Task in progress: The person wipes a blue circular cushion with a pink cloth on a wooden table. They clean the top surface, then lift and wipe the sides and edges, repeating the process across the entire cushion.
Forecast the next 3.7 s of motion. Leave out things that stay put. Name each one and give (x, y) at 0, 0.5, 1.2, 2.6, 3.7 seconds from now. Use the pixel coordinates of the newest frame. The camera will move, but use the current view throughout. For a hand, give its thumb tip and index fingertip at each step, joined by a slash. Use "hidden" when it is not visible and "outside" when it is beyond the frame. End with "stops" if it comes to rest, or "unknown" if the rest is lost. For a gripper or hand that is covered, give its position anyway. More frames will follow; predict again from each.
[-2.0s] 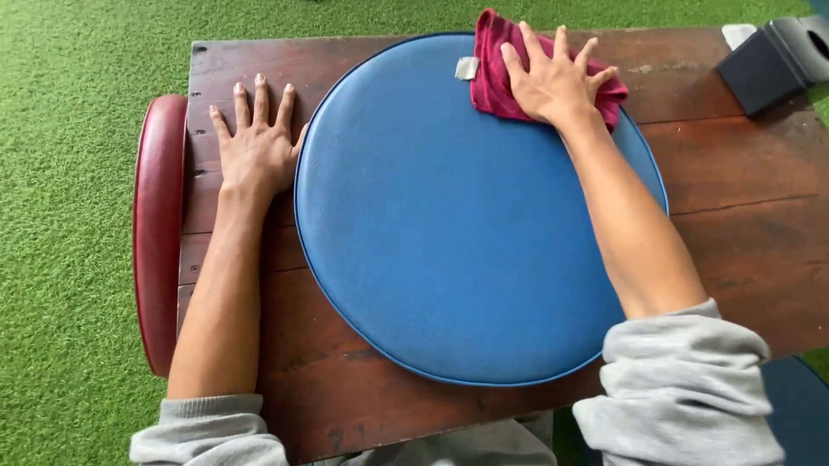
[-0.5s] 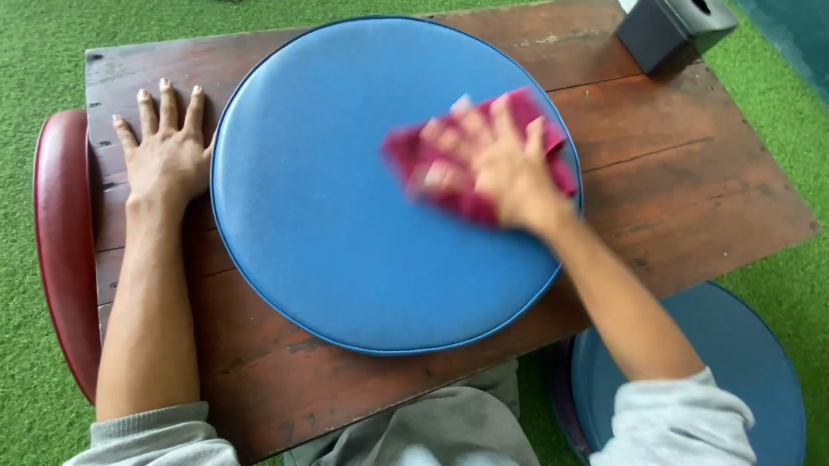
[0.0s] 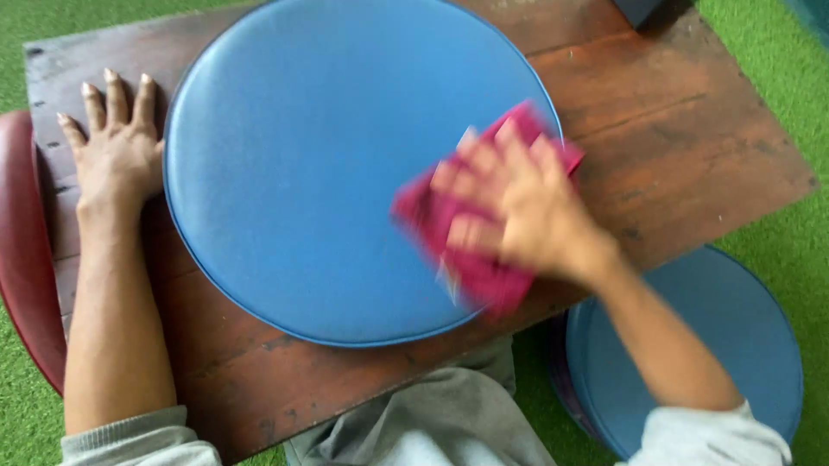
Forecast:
pink cloth: (486, 210) (515, 264) (525, 278) (389, 49) (368, 33)
right hand: (460, 234)/(445, 171) (501, 311)/(471, 259) (512, 313)/(492, 263) (311, 60)/(305, 16) (285, 22)/outside

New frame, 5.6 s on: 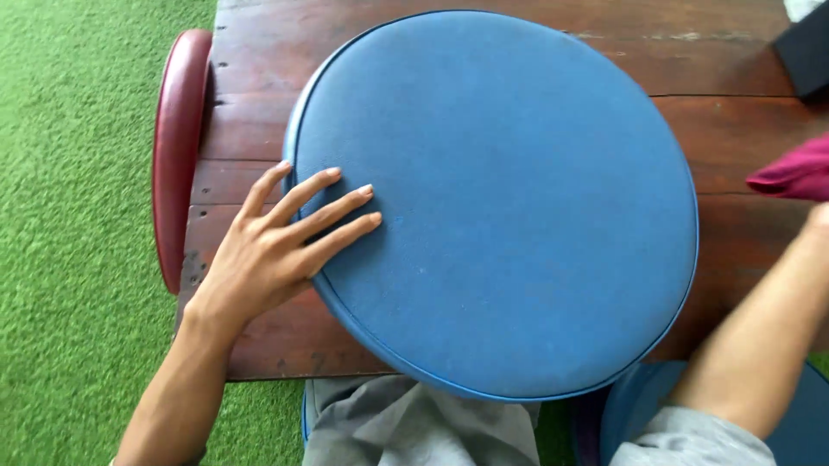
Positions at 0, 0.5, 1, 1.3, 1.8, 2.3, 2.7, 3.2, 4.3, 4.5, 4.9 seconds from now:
round blue cushion: (492, 205) (497, 185) (492, 183) (491, 189) (492, 188) (492, 205) (498, 193) outside outside outside outside
pink cloth: (797, 172) (690, 188) (575, 205) (494, 217) (494, 217) (535, 227) (597, 214) outside outside outside outside
left hand: (324, 234)/(377, 213) (269, 245)/(341, 164) (288, 259)/(338, 170) (282, 260)/(337, 173) (290, 260)/(339, 175) (303, 191)/(270, 154) (352, 118)/(314, 99) outside outside outside outside

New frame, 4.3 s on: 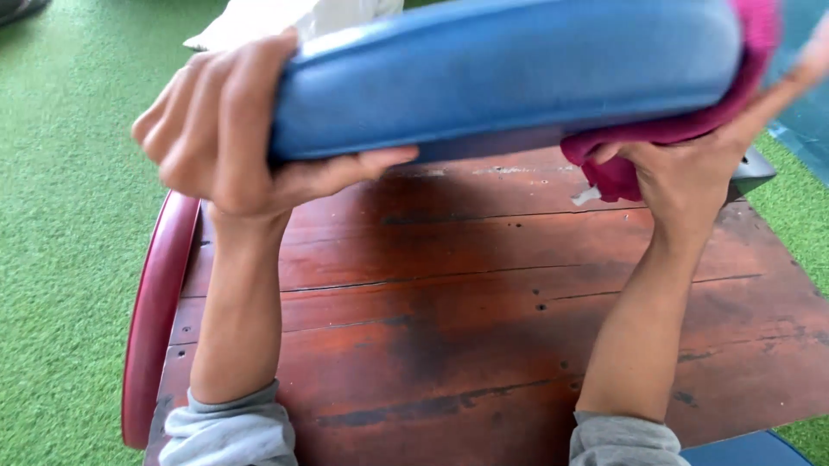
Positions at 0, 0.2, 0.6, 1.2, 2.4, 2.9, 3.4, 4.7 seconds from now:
round blue cushion: (499, 84) (467, 100) (447, 152) (473, 126) (473, 125) (497, 150) (488, 202) (471, 265)
pink cloth: (686, 119) (641, 118) (633, 165) (695, 164) hidden hidden (598, 116) (465, 339)
left hand: (416, 141)/(288, 41) (396, 158)/(305, 50) (432, 213)/(369, 96) (327, 166)/(226, 76) (341, 193)/(219, 123) (355, 125)/(343, 81) (327, 30)/(341, 36) (326, 173)/(334, 153)
right hand: (593, 131)/(798, 56) (560, 143)/(668, 38) (496, 202)/(591, 98) (580, 177)/(647, 87) unknown

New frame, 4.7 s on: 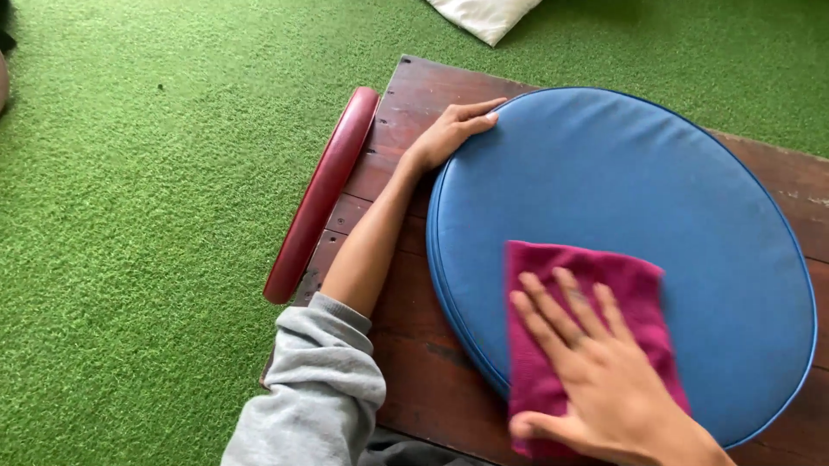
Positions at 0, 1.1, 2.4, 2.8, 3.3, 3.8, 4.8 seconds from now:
round blue cushion: (622, 265) (588, 261) (611, 272) (600, 274) (604, 281) (592, 273) (585, 271)
pink cloth: (589, 339) (655, 322) (565, 244) (701, 174) (544, 133) (557, 193) (631, 355)
left hand: (496, 118)/(508, 100) (492, 97)/(511, 104) (495, 102)/(514, 104) (490, 104)/(506, 103) (460, 76)/(492, 80) (494, 93)/(506, 104) (504, 104)/(518, 111)
right hand: (505, 432)/(516, 296) (591, 331)/(590, 263) (508, 252)/(503, 196) (690, 124)/(710, 113) (490, 112)/(498, 84) (497, 184)/(501, 140) (569, 334)/(564, 278)

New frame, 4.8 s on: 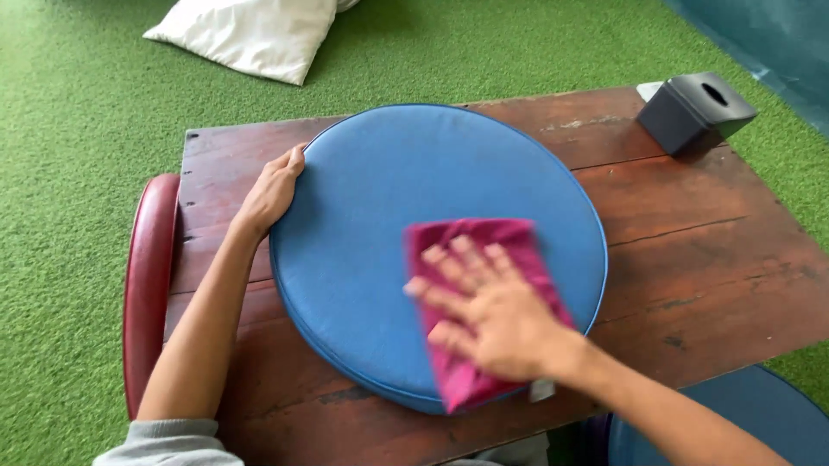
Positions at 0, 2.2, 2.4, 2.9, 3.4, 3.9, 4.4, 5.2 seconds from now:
round blue cushion: (439, 256) (412, 115) (446, 93) (407, 149) (442, 85) (429, 122) (391, 146) (422, 155)
pink cloth: (486, 311) (565, 107) (627, 127) (469, 142) (642, 105) (607, 121) (440, 148) (497, 147)
left hand: (300, 150)/(321, 149) (374, 169)/(309, 80) (307, 153)/(247, 71) (400, 148)/(406, 97) (341, 121)/(265, 50) (370, 169)/(343, 44) (384, 150)/(382, 153) (428, 196)/(397, 126)
right hand: (435, 319)/(415, 274) (524, 120)/(552, 55) (557, 129)/(604, 48) (440, 152)/(458, 85) (536, 136)/(585, 17) (530, 177)/(547, 55) (432, 149)/(434, 102) (482, 164)/(464, 94)

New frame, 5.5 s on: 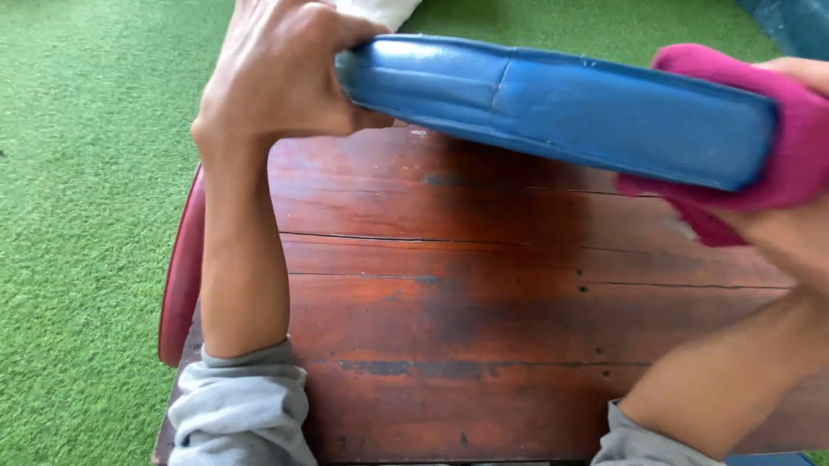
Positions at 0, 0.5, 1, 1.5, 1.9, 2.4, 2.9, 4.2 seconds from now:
round blue cushion: (544, 110) (509, 140) (496, 102) (571, 97) (470, 119) (549, 74) (537, 69) (509, 114)
pink cloth: (771, 149) (614, 149) (621, 135) (755, 196) (551, 152) (766, 152) (791, 143) (573, 148)
left hand: (394, 118)/(364, 72) (500, 200)/(491, 91) (401, 107)/(362, 59) (385, 109)/(378, 20) (480, 164)/(499, 160) (387, 75)/(366, 30) (363, 110)/outside (589, 109)/(551, 78)
right hand: (633, 179)/(659, 76) (560, 189)/(590, 85) (525, 179)/(618, 68) (629, 196)/(652, 65) (557, 140)/(547, 106) (611, 160)/(705, 27) (624, 159)/(735, 32) (570, 126)/(575, 78)

